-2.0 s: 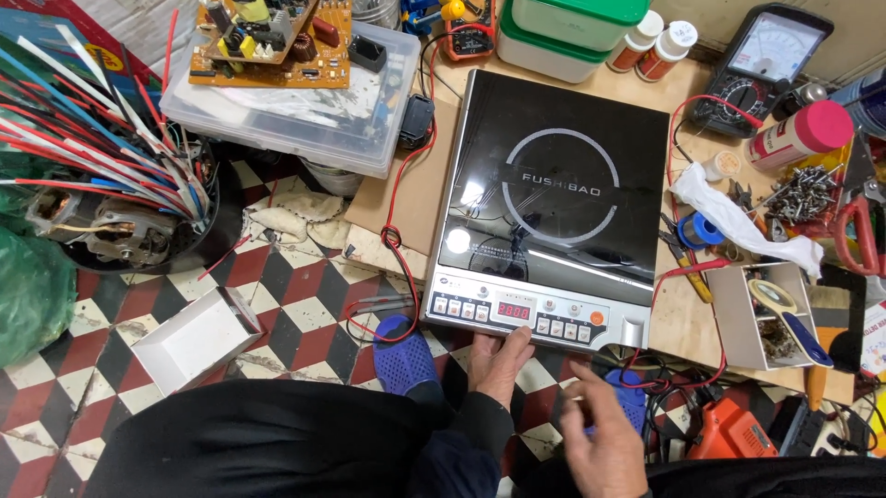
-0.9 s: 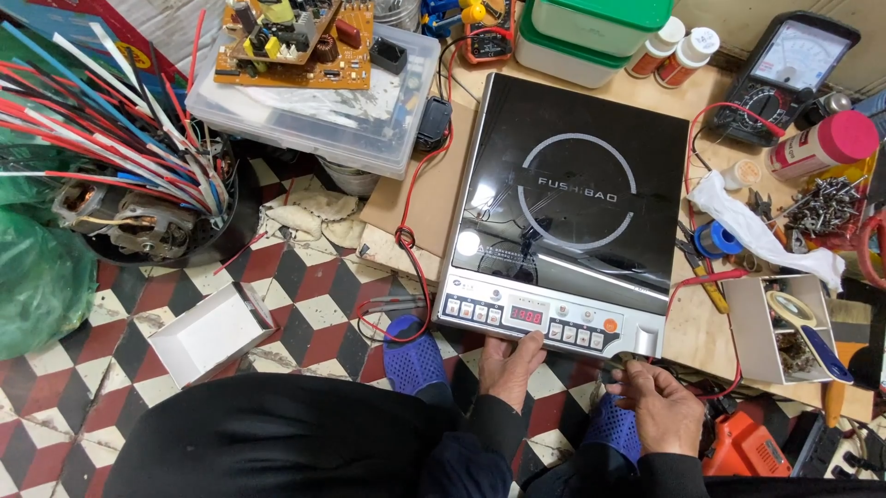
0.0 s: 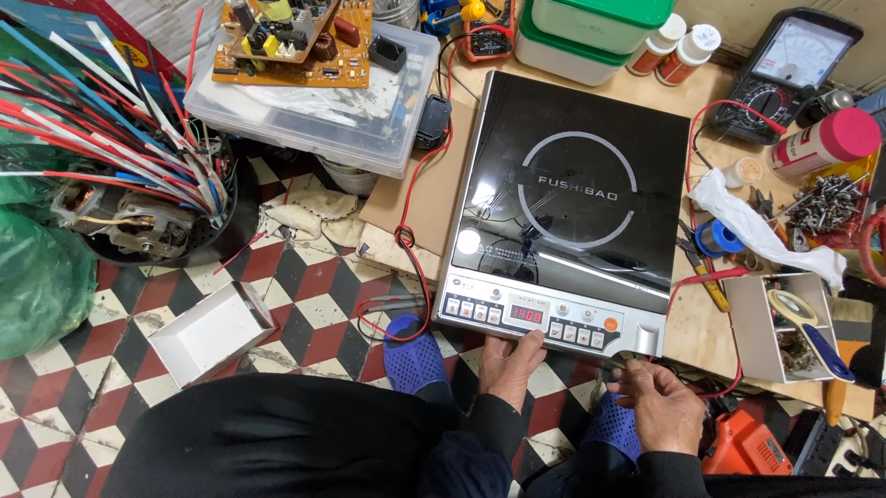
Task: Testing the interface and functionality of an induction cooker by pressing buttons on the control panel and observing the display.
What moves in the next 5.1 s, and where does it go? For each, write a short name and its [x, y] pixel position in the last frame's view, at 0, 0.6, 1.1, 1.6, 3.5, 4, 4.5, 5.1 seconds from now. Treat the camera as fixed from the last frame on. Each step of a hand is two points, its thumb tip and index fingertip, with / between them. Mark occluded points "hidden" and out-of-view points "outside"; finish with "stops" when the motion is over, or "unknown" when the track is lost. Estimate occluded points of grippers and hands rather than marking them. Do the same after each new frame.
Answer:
square gray metal plate: hidden hidden hidden hidden outside outside outside [598, 185]
right hand: [634, 363]/[624, 368] [632, 363]/[624, 367] [631, 362]/[620, 362] [634, 364]/[630, 363] outside outside outside [599, 228]/[593, 230]

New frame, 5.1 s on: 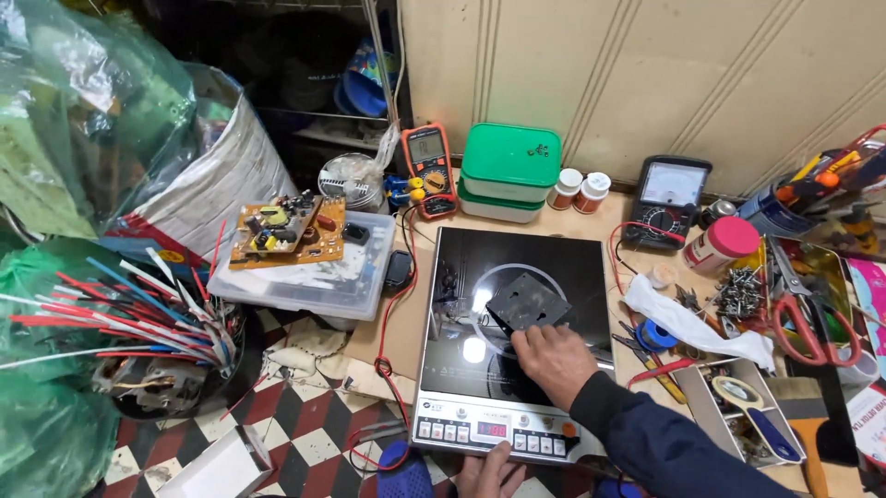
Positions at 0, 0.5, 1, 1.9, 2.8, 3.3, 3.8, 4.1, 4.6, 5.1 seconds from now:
left hand: [503, 440]/[489, 424] [502, 447]/[492, 429] [500, 442]/[490, 426] [504, 445]/[493, 429] [499, 436]/[490, 420] [498, 433]/[493, 427] [500, 436]/[493, 420] [503, 436]/[498, 427] [489, 424]/[495, 428] [488, 418]/[494, 430]
right hand: [533, 344]/[527, 346] [606, 339]/[614, 329] [803, 379]/[808, 378] [811, 405]/[817, 410] unknown

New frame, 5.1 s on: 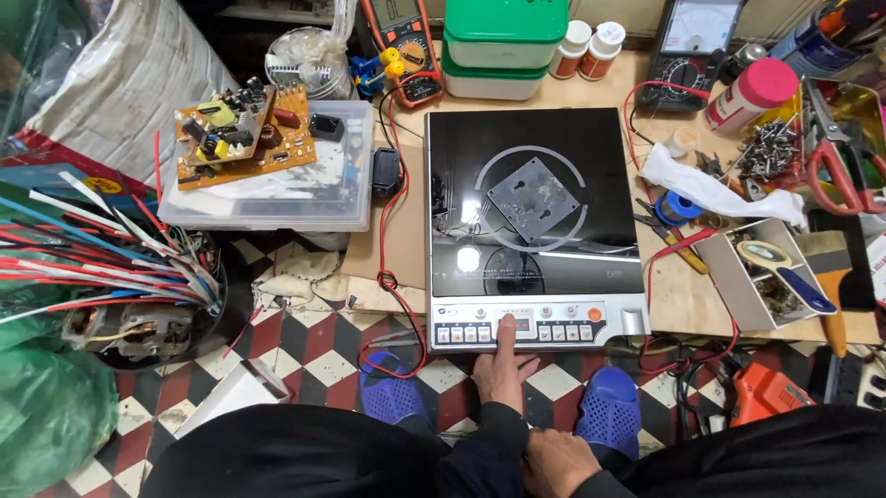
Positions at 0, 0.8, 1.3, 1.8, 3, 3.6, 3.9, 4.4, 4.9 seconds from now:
left hand: [511, 322]/[515, 333] [532, 329]/[527, 326] [496, 327]/[511, 330] [487, 328]/[509, 324] [477, 314]/[512, 332] [479, 307]/[502, 332] [505, 319]/[516, 332] [528, 331]/[519, 330] [531, 329]/[520, 327]
right hand: [520, 461]/[528, 456] [521, 456]/[530, 462] [527, 452]/[533, 458] [523, 448]/[531, 457] [536, 286]/[545, 255] [510, 252]/[530, 211] [630, 260]/[634, 240] [635, 353]/[624, 351] [627, 346]/[618, 347]

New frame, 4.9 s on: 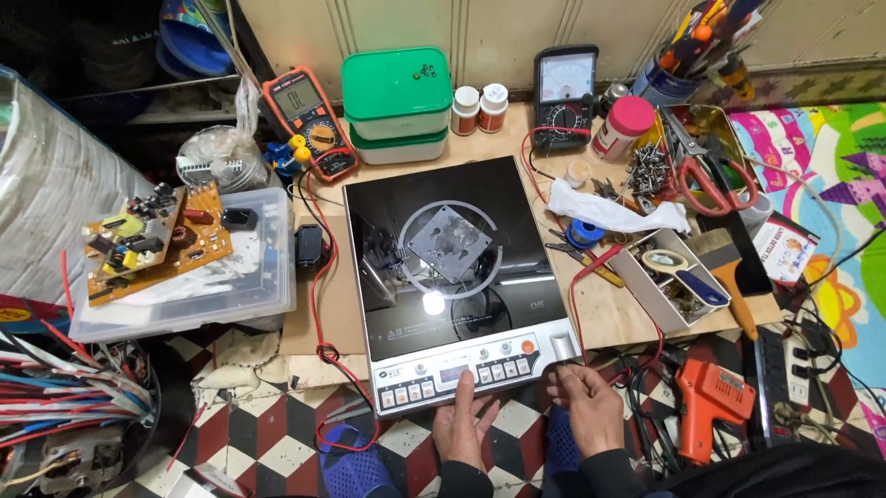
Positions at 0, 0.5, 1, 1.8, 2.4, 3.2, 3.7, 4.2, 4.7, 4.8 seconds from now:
left hand: [466, 374]/[461, 373] [469, 379]/[463, 373] [478, 382]/[463, 376] [479, 387]/[467, 375] stops
right hand: [563, 370]/[557, 372] [564, 370]/[559, 371] [562, 371]/[554, 371] [561, 375]/[563, 374] [564, 372]/[564, 374] [510, 380]/[537, 378] [513, 378]/[515, 378] stops

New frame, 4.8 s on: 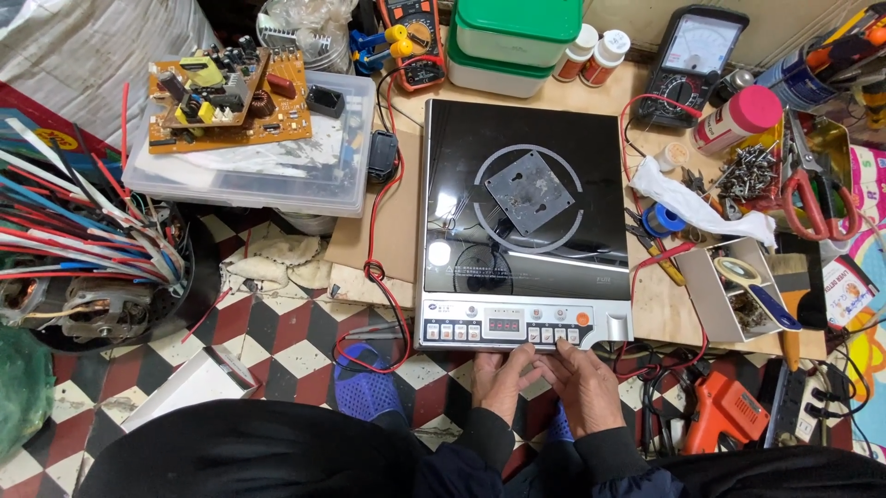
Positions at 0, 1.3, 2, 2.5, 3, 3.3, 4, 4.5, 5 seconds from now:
left hand: [526, 346]/[512, 329] [528, 347]/[516, 330] [521, 345]/[517, 335] [521, 344]/[512, 330] [552, 346]/[531, 333] [561, 342]/[535, 333] [561, 341]/[532, 330] [560, 342]/[534, 334] [562, 343]/[538, 334]
right hand: [563, 344]/[561, 348] [563, 345]/[560, 347] [615, 358]/[609, 353] [606, 352]/[603, 347] [604, 350]/[598, 348] [605, 349]/[599, 348] [602, 347]/[598, 347] [609, 347]/[598, 347] [611, 349]/[610, 350]

